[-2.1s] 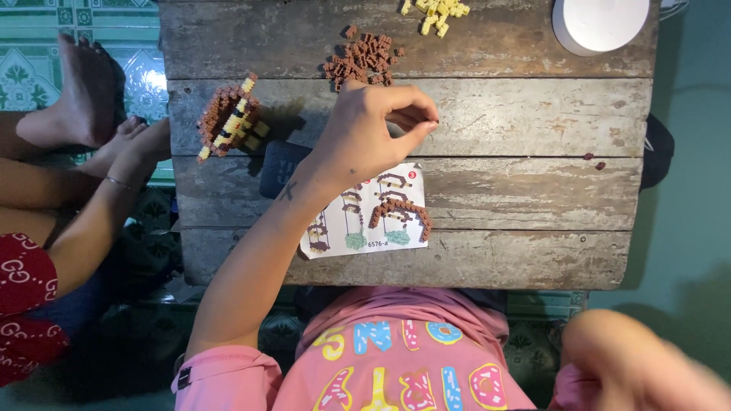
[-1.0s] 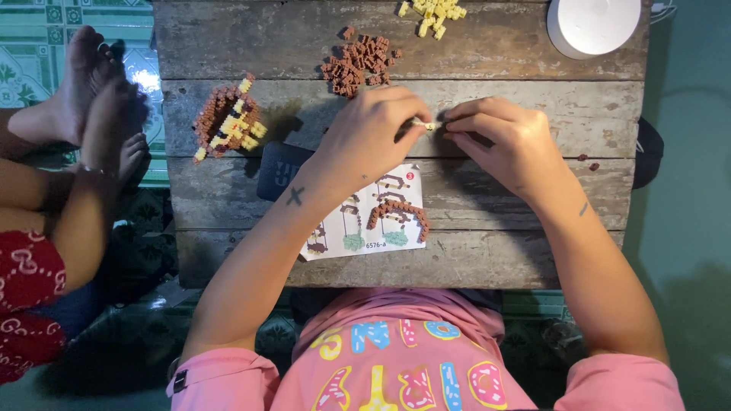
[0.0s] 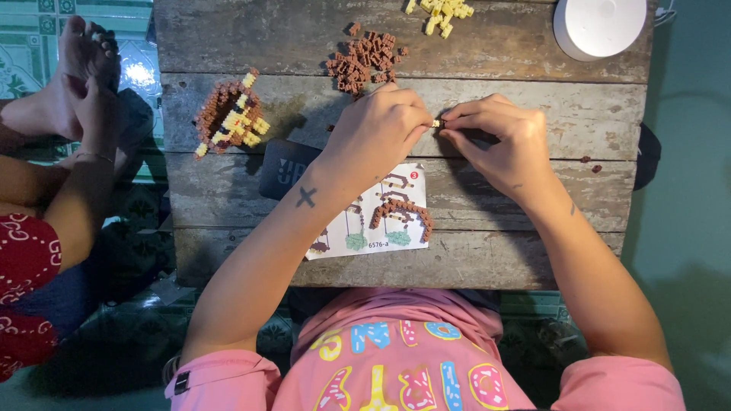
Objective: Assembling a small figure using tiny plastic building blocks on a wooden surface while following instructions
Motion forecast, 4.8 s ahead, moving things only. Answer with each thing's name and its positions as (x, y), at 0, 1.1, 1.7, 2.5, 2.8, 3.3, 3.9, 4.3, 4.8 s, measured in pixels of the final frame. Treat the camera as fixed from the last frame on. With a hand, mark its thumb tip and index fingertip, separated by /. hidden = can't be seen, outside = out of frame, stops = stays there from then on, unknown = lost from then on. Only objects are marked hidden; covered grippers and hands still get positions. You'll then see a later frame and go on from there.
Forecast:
left hand: (423, 124)/(424, 128) (415, 122)/(423, 126) (418, 106)/(414, 115) (429, 104)/(425, 102) (412, 104)/(418, 111) (403, 105)/(413, 98) (414, 97)/(413, 101) (407, 100)/(414, 103) (422, 105)/(423, 99)
right hand: (448, 128)/(448, 128) (459, 39)/(451, 16) (451, 52)/(438, 33) (445, 100)/(440, 89) (455, 106)/(459, 97) (456, 106)/(452, 101) (431, 101)/(433, 101) (435, 100)/(432, 97) (461, 110)/(457, 101)

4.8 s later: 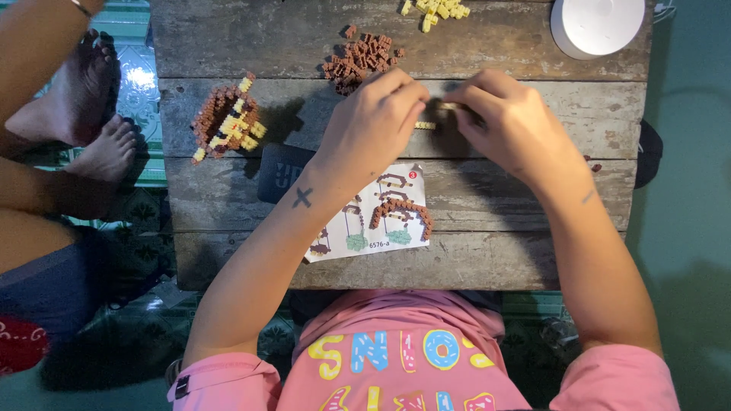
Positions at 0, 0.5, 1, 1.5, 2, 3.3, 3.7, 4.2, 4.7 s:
brown arch-shaped block assembly: (402, 209) (402, 209) (402, 209) (402, 209) (402, 209) (402, 209) (402, 209) (410, 208) (420, 207)
yellow block strip: (425, 126) (433, 126) (433, 128) (434, 125) hidden hidden (430, 127) (436, 143) (402, 226)
yellow block strip: (447, 106) (450, 123) (445, 127) (443, 124) hidden hidden (457, 130) hidden hidden
left hand: (421, 107)/(422, 101) (428, 127)/(428, 126) (427, 127)/(428, 124) (428, 125)/(430, 124) (427, 124)/(430, 123) (427, 124)/(427, 126) (368, 165)/(402, 143) (369, 235)/(386, 217) (391, 230)/(399, 219)
right hand: (460, 111)/(457, 102) (458, 125)/(459, 125) (452, 127)/(449, 126) (453, 129)/(451, 128) (454, 130)/(449, 129) (453, 130)/(453, 128) (446, 137)/(448, 125) (448, 152)/(447, 146) (417, 234)/(410, 233)

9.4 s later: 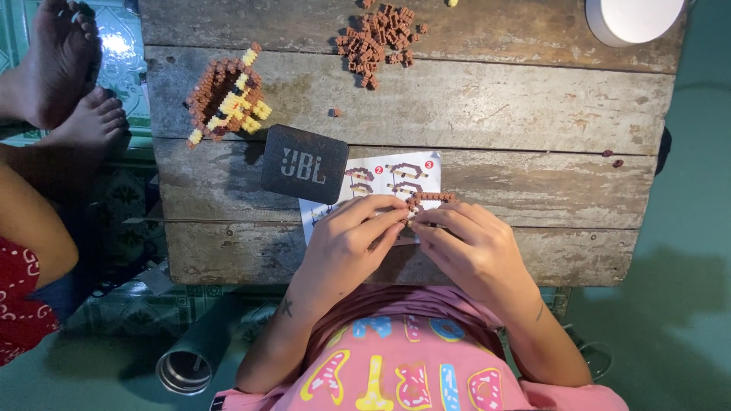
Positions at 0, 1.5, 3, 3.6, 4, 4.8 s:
yellow block strip: hidden (448, 225) (421, 221) (421, 218) (421, 217) (414, 213)
small yellow block: hidden hidden hidden hidden outside (487, 126)
left hand: (402, 221)/(410, 214) (442, 231)/(453, 226) (448, 238)/(455, 226) (443, 238)/(453, 223) (442, 236)/(455, 223) (441, 234)/(447, 218)
right hand: (419, 229)/(419, 231) (464, 226)/(463, 207) (479, 22)/outside (494, 8)/outside outside (519, 89)/(517, 90)

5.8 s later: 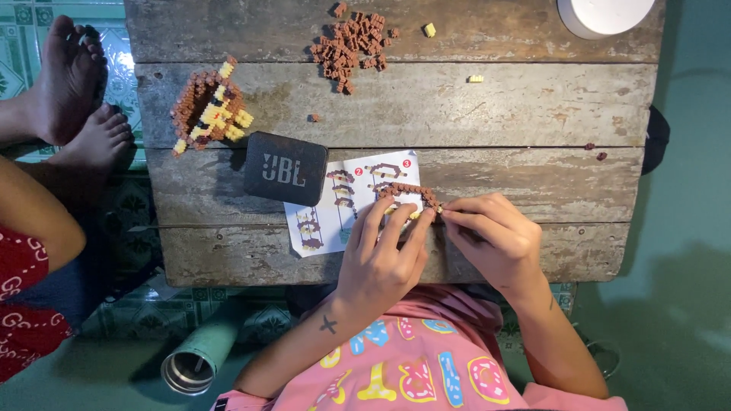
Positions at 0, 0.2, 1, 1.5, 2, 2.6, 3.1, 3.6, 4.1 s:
yellow block strip: (412, 215) (413, 214) (414, 215) (414, 215) (414, 216) (416, 214) (416, 214) (416, 214) (428, 217)
left hand: (419, 233)/(430, 212) (419, 233)/(430, 212) (422, 232)/(432, 212) (424, 234)/(434, 212) (418, 234)/(434, 211) (419, 234)/(436, 209) (421, 234)/(437, 208) (424, 235)/(436, 209) (423, 240)/(444, 220)
right hand: (450, 208)/(445, 219) (450, 210)/(445, 217) (448, 213)/(447, 218) (448, 153)/(454, 148) (411, 43)/(408, 45) (460, 214)/(458, 218) (457, 209)/(456, 214) (460, 215)/(459, 219) (485, 98)/(474, 70)

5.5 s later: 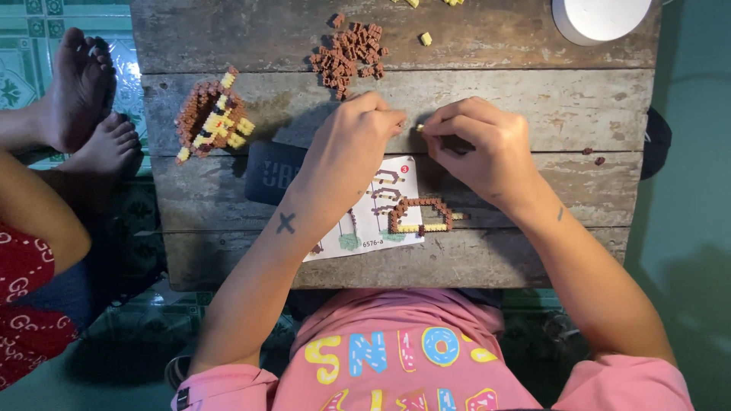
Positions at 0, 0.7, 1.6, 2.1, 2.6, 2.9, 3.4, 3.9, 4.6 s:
small yellow block: (420, 128) (407, 120) (409, 122) (387, 209) (383, 217) (383, 216) (383, 216) (384, 214) hidden
left hand: (401, 126)/(397, 135) (398, 119)/(399, 132) (400, 122)/(402, 117) (381, 218)/(386, 209) (381, 220)/(386, 218) (381, 220)/(383, 220) (378, 217)/(383, 216) stops
right hand: (427, 136)/(427, 132) (415, 126)/(416, 124) (432, 172)/(424, 143) (413, 229)/(417, 202) (420, 229)/(415, 206) (420, 231)/(415, 204) (423, 232)/(433, 182) (423, 230)/(428, 189) (424, 230)/(427, 190)

